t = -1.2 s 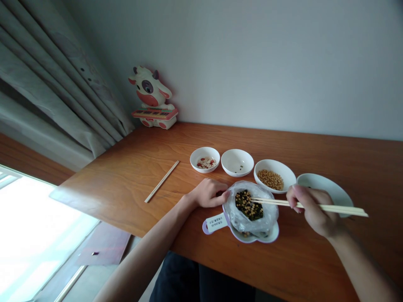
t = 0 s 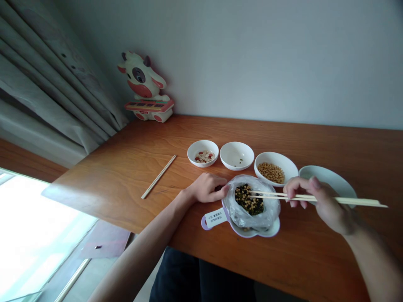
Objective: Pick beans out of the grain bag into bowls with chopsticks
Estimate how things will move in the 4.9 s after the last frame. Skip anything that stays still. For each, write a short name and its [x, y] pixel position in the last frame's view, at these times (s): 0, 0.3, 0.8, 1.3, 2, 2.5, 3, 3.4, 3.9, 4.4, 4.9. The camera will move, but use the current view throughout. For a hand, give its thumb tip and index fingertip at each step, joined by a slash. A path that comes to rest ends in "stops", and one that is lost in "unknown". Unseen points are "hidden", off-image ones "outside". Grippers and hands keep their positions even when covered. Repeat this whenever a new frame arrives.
pair of wooden chopsticks: [312, 198] [305, 200] [305, 200] [309, 201] [308, 204] [309, 203] [305, 204] [307, 205] [317, 207] [340, 184] [346, 196]
small yellow bean: hidden hidden hidden hidden hidden hidden hidden hidden [251, 191] [284, 157] hidden
right hand: [312, 180]/[292, 201] [302, 184]/[289, 203] [300, 184]/[289, 203] [312, 183]/[293, 206] [303, 186]/[290, 206] [310, 184]/[294, 207] [302, 188]/[289, 208] [304, 190]/[290, 208] [330, 188]/[298, 209] outside/[355, 196] outside/[341, 197]

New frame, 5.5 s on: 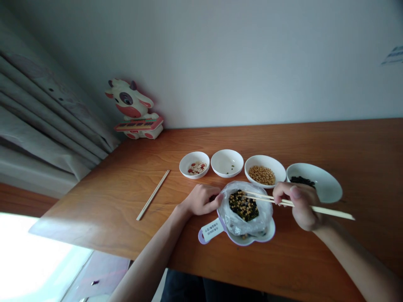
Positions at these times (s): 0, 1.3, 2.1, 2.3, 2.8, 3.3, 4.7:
pair of wooden chopsticks: [293, 204] [296, 199] stops
right hand: [292, 190]/[281, 207] [303, 181]/[281, 203] [299, 176]/[281, 200] [295, 177]/[279, 201] [287, 183]/[276, 202] [292, 180]/[279, 200] [296, 180]/[279, 204]

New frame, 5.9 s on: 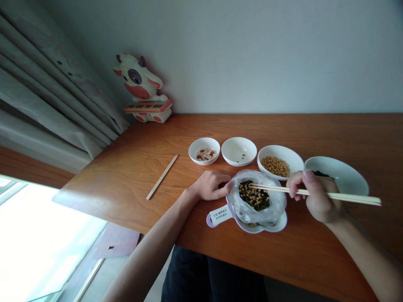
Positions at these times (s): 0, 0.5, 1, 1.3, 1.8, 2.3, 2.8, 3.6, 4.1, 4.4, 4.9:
pair of wooden chopsticks: [309, 192] [309, 193] [315, 191] [326, 189] [327, 188] [294, 197] [296, 200] [303, 197] [296, 199] [297, 199] [312, 195]
right hand: [306, 175]/[295, 196] [304, 176]/[293, 195] [314, 173]/[299, 193] [339, 167]/[316, 190] [336, 164]/[313, 190] [294, 183]/[283, 201] [290, 186]/[283, 202] [307, 179]/[290, 200] [294, 185]/[285, 202] [295, 184]/[285, 202] [318, 173]/[300, 196]

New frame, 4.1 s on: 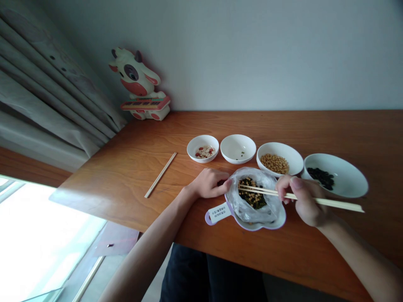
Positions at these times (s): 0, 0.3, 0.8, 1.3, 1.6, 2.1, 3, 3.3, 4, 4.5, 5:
pair of wooden chopsticks: [295, 196] [296, 196] [311, 192] [333, 173] [336, 175] [327, 186] [305, 200] [310, 199] [299, 201] stops
small yellow bean: hidden [240, 187] [243, 184] [267, 156] hidden hidden hidden hidden hidden hidden hidden
right hand: [293, 182]/[283, 200] [294, 182]/[284, 200] [317, 170]/[299, 193] [394, 157]/[343, 176] [398, 162]/[342, 176] [358, 164]/[320, 188] [298, 187]/[290, 202] [305, 185]/[291, 200] [294, 189]/[286, 203] [302, 190]/[285, 205] [291, 187]/[285, 202]

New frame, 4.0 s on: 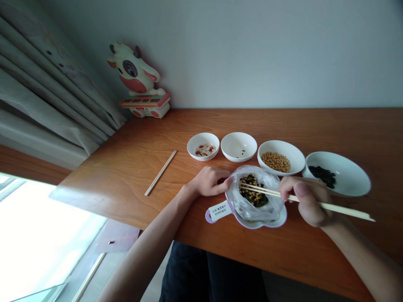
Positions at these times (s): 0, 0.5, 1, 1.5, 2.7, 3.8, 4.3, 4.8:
right hand: [296, 187]/[287, 201] [304, 188]/[287, 203] [293, 185]/[286, 201] [295, 187]/[287, 201] [287, 187]/[277, 197] [281, 186]/[275, 190] [288, 180]/[281, 195] [274, 191]/[284, 196]

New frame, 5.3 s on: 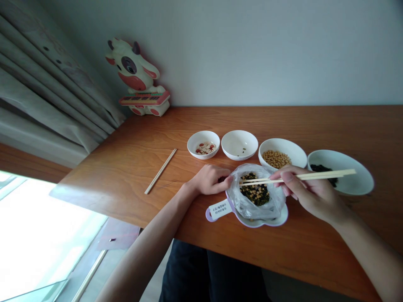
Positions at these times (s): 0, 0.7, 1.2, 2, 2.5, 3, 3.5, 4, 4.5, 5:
pair of wooden chopsticks: [293, 178] [296, 178] [300, 177] [304, 182] stops
right hand: [282, 179]/[272, 181] [295, 174]/[277, 179] [301, 170]/[292, 186] [314, 167]/[288, 184] [326, 168]/[290, 186] [319, 171]/[289, 187] [317, 169]/[290, 187] [326, 171]/[289, 187] [324, 168]/[291, 187] [321, 171]/[292, 187]

